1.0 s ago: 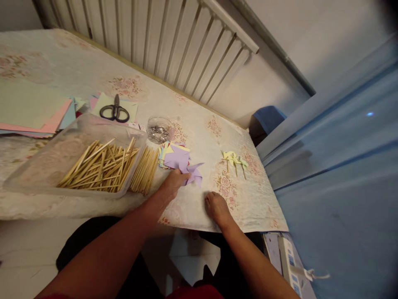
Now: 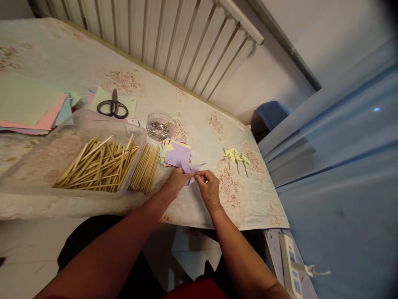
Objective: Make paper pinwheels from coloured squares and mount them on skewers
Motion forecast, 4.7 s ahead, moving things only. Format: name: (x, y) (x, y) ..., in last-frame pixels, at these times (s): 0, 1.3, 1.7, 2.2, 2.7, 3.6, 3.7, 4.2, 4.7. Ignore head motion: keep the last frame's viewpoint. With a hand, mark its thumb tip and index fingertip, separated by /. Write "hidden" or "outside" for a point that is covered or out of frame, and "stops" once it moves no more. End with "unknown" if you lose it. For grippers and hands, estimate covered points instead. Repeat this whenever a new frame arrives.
left hand: (196, 174)/(197, 171) (194, 175)/(195, 174) (191, 175)/(192, 178) (191, 175)/(192, 178) (191, 175)/(192, 177) stops

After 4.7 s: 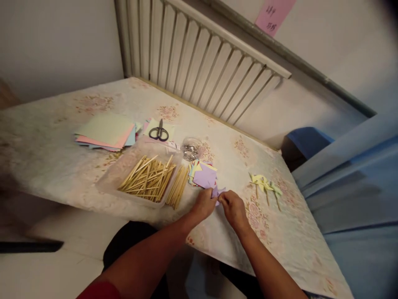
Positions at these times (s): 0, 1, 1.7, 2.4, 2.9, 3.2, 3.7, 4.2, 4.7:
right hand: (221, 198)/(220, 203) (220, 198)/(220, 202) (220, 197)/(220, 200) (220, 196)/(219, 198) (220, 196)/(219, 198) (221, 196)/(220, 198) (221, 195)/(220, 197) (222, 195)/(222, 197) (222, 196)/(225, 189)

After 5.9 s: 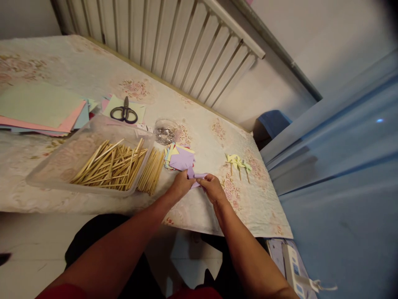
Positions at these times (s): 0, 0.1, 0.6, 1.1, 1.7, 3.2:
right hand: (197, 179)/(197, 179) (197, 179)/(197, 179) (198, 181)/(197, 179) (198, 181)/(198, 181) (207, 180)/(206, 181) (206, 190)/(203, 191)

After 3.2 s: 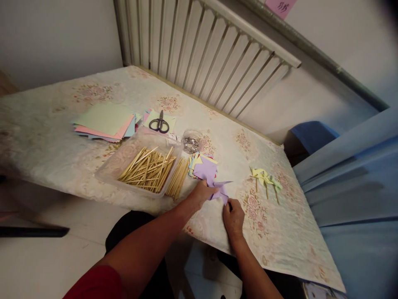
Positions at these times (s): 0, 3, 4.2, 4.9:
purple paper pinwheel: (218, 189) (226, 195) (220, 178) (222, 179)
left hand: (220, 190)/(220, 185) (227, 199)/(224, 192) (225, 183)/(224, 177) (225, 183)/(225, 179)
right hand: (229, 203)/(225, 203) (189, 224)/(187, 224) (237, 205)/(236, 197) (239, 202)/(238, 203)

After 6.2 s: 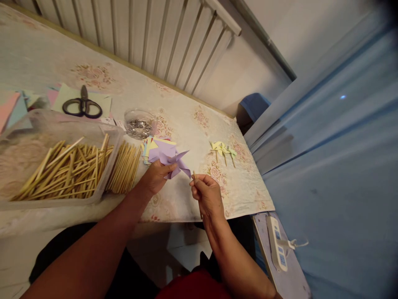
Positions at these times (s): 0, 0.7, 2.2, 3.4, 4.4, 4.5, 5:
wooden skewer: (198, 194) (199, 194) (199, 193) (185, 193) (203, 183) stops
right hand: (195, 180)/(194, 179) (197, 178)/(197, 180) (197, 179)/(195, 175) (200, 176)/(200, 167) (201, 178)/(200, 172) (202, 177)/(200, 173) (200, 177)/(198, 176)

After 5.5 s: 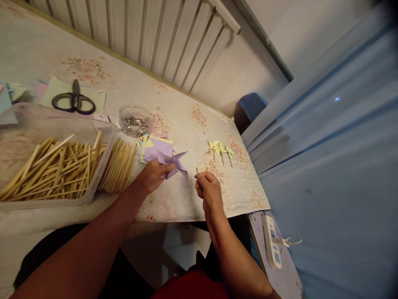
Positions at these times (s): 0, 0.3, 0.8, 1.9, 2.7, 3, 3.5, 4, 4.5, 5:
purple paper pinwheel: (174, 163) (175, 169) (168, 190) (169, 190) (169, 189) (168, 190) (169, 190) (185, 194) (232, 229) (229, 237)
wooden skewer: (200, 184) (204, 186) (219, 196) (247, 212) (244, 210) (243, 210) (242, 209) (240, 210) (244, 230) (249, 245)
left hand: (176, 165)/(176, 163) (177, 172)/(176, 169) (173, 193)/(170, 190) (171, 193)/(167, 190) (170, 193)/(167, 190) (171, 193)/(167, 189) (171, 193)/(168, 189) (190, 199)/(185, 195) (241, 232)/(224, 228) (239, 235)/(225, 233)
right hand: (198, 176)/(198, 179) (202, 175)/(202, 183) (216, 189)/(215, 192) (243, 203)/(239, 205) (239, 201)/(236, 205) (239, 201)/(236, 206) (238, 202)/(235, 207) (236, 203)/(229, 203) (243, 224)/(230, 214) (252, 249)/(236, 232)

